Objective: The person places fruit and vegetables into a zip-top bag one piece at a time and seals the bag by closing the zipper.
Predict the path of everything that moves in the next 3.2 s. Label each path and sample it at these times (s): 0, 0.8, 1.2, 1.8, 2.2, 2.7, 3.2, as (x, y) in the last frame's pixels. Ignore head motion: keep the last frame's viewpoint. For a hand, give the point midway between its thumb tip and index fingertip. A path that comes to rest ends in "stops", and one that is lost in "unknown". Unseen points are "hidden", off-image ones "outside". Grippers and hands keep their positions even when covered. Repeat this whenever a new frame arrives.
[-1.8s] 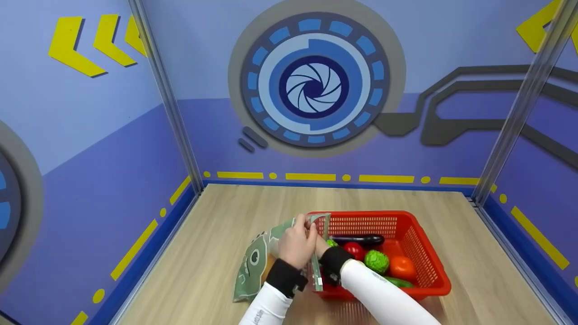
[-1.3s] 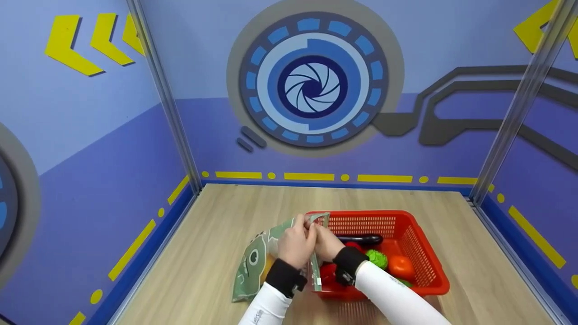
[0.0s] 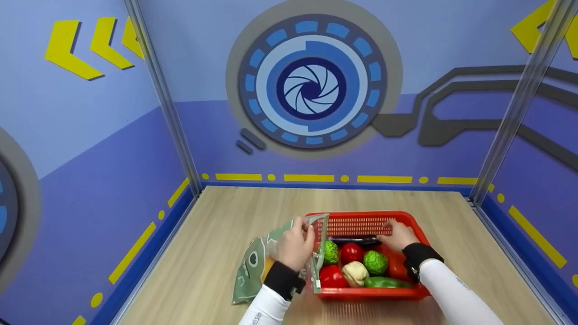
orange round fruit: (397, 268) (397, 268) (398, 269) (390, 258) (389, 246) (381, 230) (355, 232)
right hand: (384, 235) (391, 263) (391, 268) (388, 263) (388, 249) (376, 226) (348, 227)

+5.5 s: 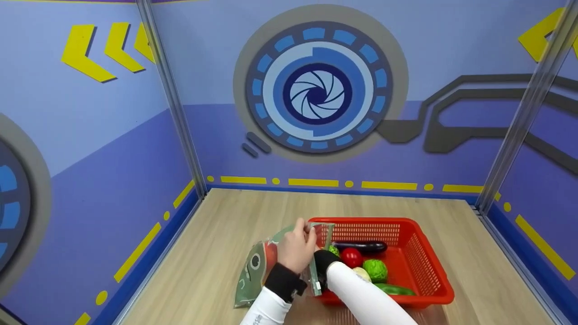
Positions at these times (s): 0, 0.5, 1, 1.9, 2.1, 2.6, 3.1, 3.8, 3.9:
small green cabbage: (374, 270) (374, 270) (374, 270) (374, 270) (374, 270) (380, 270) (385, 265) (364, 244) (358, 243)

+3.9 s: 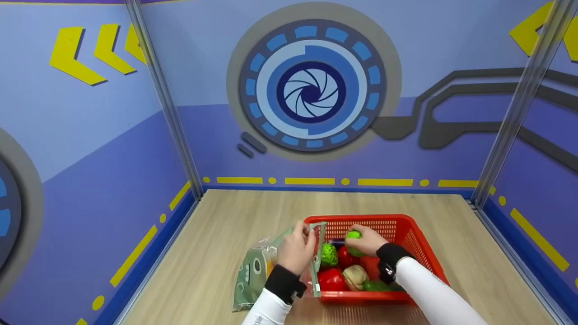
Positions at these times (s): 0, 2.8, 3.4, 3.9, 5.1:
green printed zip-top bag: (272, 266) (268, 266) (269, 266) (276, 246) (277, 251)
small green cabbage: (354, 241) (268, 263) hidden hidden hidden
left hand: (314, 235) (307, 232) (296, 226) (260, 202) (293, 218)
right hand: (350, 243) (304, 249) (316, 254) (297, 214) (336, 236)

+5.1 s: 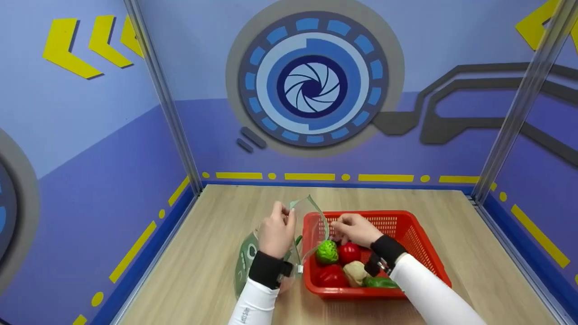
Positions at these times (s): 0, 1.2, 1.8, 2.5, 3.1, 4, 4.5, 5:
green pepper with stem: (381, 283) (381, 283) (383, 281) (380, 267) (373, 221) (319, 232) hidden hidden
left hand: (294, 215) (298, 222) stops
right hand: (337, 233) (371, 283) (377, 282) (384, 267) (373, 223) (319, 237) unknown

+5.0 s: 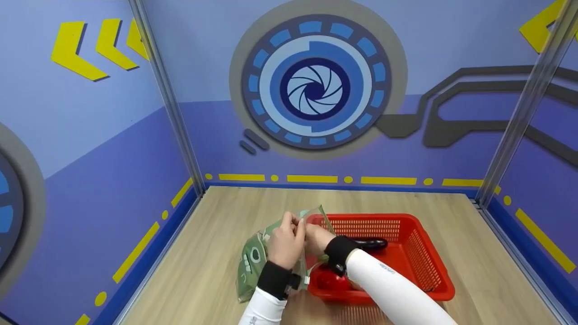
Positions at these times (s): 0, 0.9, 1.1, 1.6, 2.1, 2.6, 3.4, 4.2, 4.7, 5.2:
long light-green gourd: (394, 289) (394, 289) (394, 289) (394, 289) (385, 288) (385, 274) (356, 218) (314, 236) hidden hidden
right hand: (300, 246) (336, 234) (356, 244) (386, 280) (391, 288) (395, 276) (354, 222) (310, 240) unknown

